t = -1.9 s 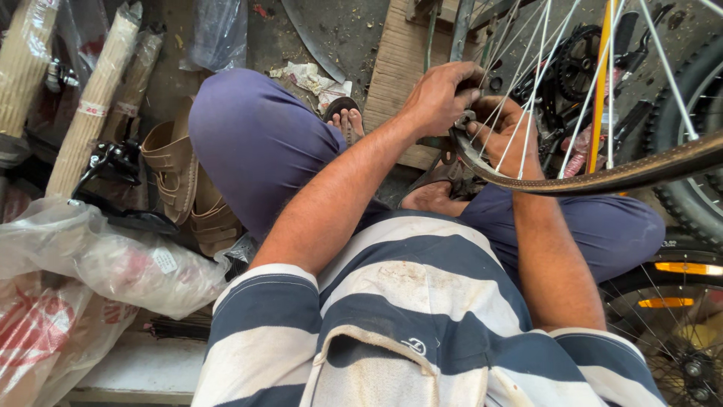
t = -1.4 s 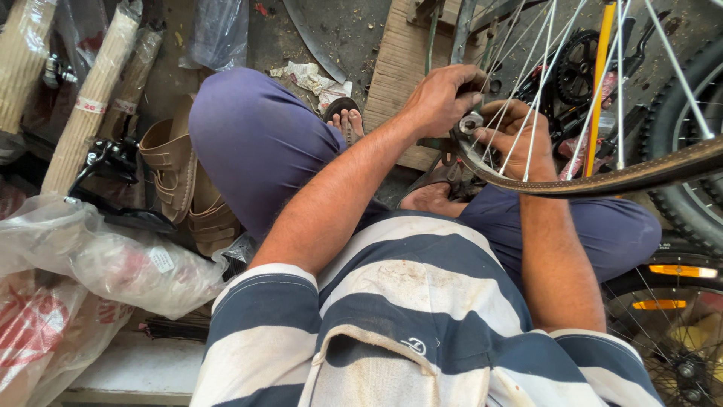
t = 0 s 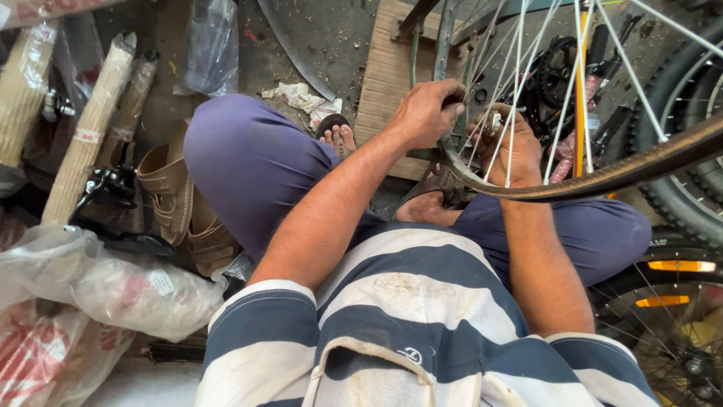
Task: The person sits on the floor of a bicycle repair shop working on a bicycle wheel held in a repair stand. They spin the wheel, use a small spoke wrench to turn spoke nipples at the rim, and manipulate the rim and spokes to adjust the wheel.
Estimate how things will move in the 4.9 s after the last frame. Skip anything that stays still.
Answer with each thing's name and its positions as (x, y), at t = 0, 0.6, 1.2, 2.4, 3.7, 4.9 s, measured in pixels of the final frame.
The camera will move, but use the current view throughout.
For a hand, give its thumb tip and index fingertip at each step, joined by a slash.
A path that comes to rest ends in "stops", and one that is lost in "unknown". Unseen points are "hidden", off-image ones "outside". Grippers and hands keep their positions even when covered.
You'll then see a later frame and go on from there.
spoked bicycle wheel: (571, 99) (566, 101) (557, 106) (567, 65) (548, 100) outside
small round metal spoke wrench: (495, 121) (487, 128) (458, 126) (465, 164) (462, 132) hidden
left hand: (461, 107)/(462, 95) (463, 109)/(463, 101) (462, 108)/(463, 95) (470, 155)/(474, 140) (478, 112)/(456, 70) (470, 112)/(458, 76)
right hand: (495, 118)/(493, 108) (483, 135)/(478, 114) (464, 134)/(464, 114) (464, 183)/(470, 175) (463, 134)/(464, 119) (456, 132)/(450, 119)

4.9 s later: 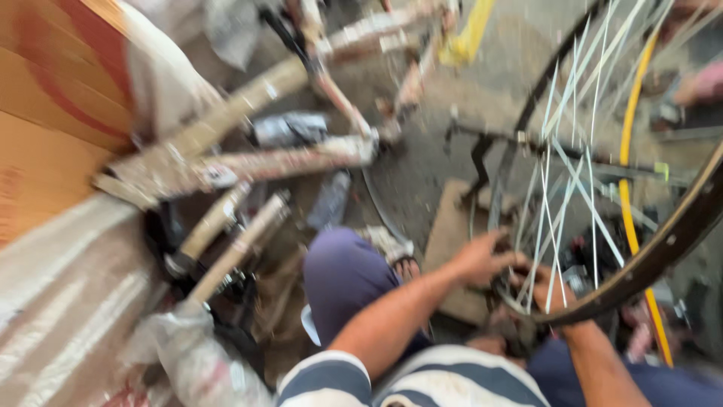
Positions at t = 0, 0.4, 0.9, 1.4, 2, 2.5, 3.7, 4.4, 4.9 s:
spoked bicycle wheel: (593, 158) (602, 148) (604, 149) (596, 208) (599, 248) (596, 251) (599, 252) (594, 253) (600, 255)
small round metal spoke wrench: hidden hidden hidden hidden (530, 278) hidden hidden (507, 268) (516, 281)
left hand: (521, 260)/(510, 233) (523, 259)/(507, 235) (532, 262)/(513, 235) (544, 264)/(534, 249) (531, 257)/(515, 229) (529, 255)/(513, 225) (536, 259)/(508, 217) (511, 249)/(512, 241) (516, 277)/(508, 258)
right hand: (513, 279)/(508, 268) (498, 270)/(508, 261) (505, 282)/(503, 268) (546, 301)/(527, 283) (529, 286)/(528, 268) (517, 280)/(515, 261) (504, 292)/(511, 273) (506, 277)/(510, 263) (517, 298)/(524, 285)

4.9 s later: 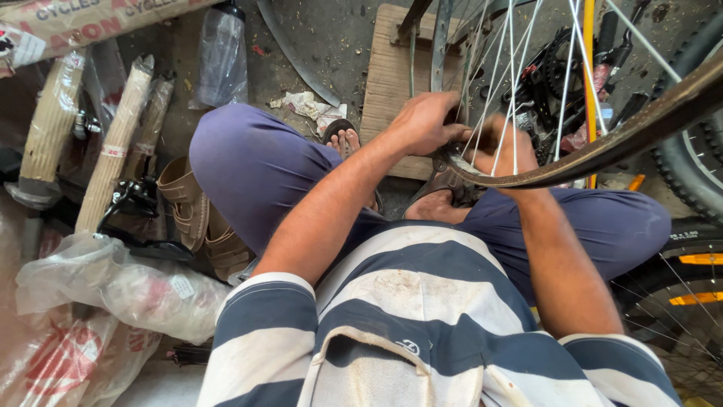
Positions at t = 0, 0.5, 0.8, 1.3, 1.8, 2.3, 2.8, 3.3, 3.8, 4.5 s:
spoked bicycle wheel: (559, 88) (567, 60) (560, 20) (529, 77) (507, 90) (502, 92) (503, 93) (501, 94) (500, 96) (517, 92)
small round metal spoke wrench: (464, 137) (478, 159) hidden hidden hidden hidden hidden hidden hidden hidden
left hand: (464, 130)/(455, 108) (469, 157)/(488, 146) (460, 145)/(452, 129) (479, 110)/(476, 101) (449, 179)/(456, 160) (446, 183)/(453, 163) (445, 183)/(452, 162) (444, 183)/(453, 162) (462, 189)/(465, 163) (456, 188)/(463, 168)
right hand: (465, 154)/(472, 137) (486, 189)/(490, 178) (464, 173)/(468, 157) (449, 127)/(458, 106) (482, 134)/(484, 124) (464, 135)/(459, 130) (455, 140)/(451, 133) (457, 131)/(448, 141) (457, 127)/(451, 135) (459, 132)/(457, 135)

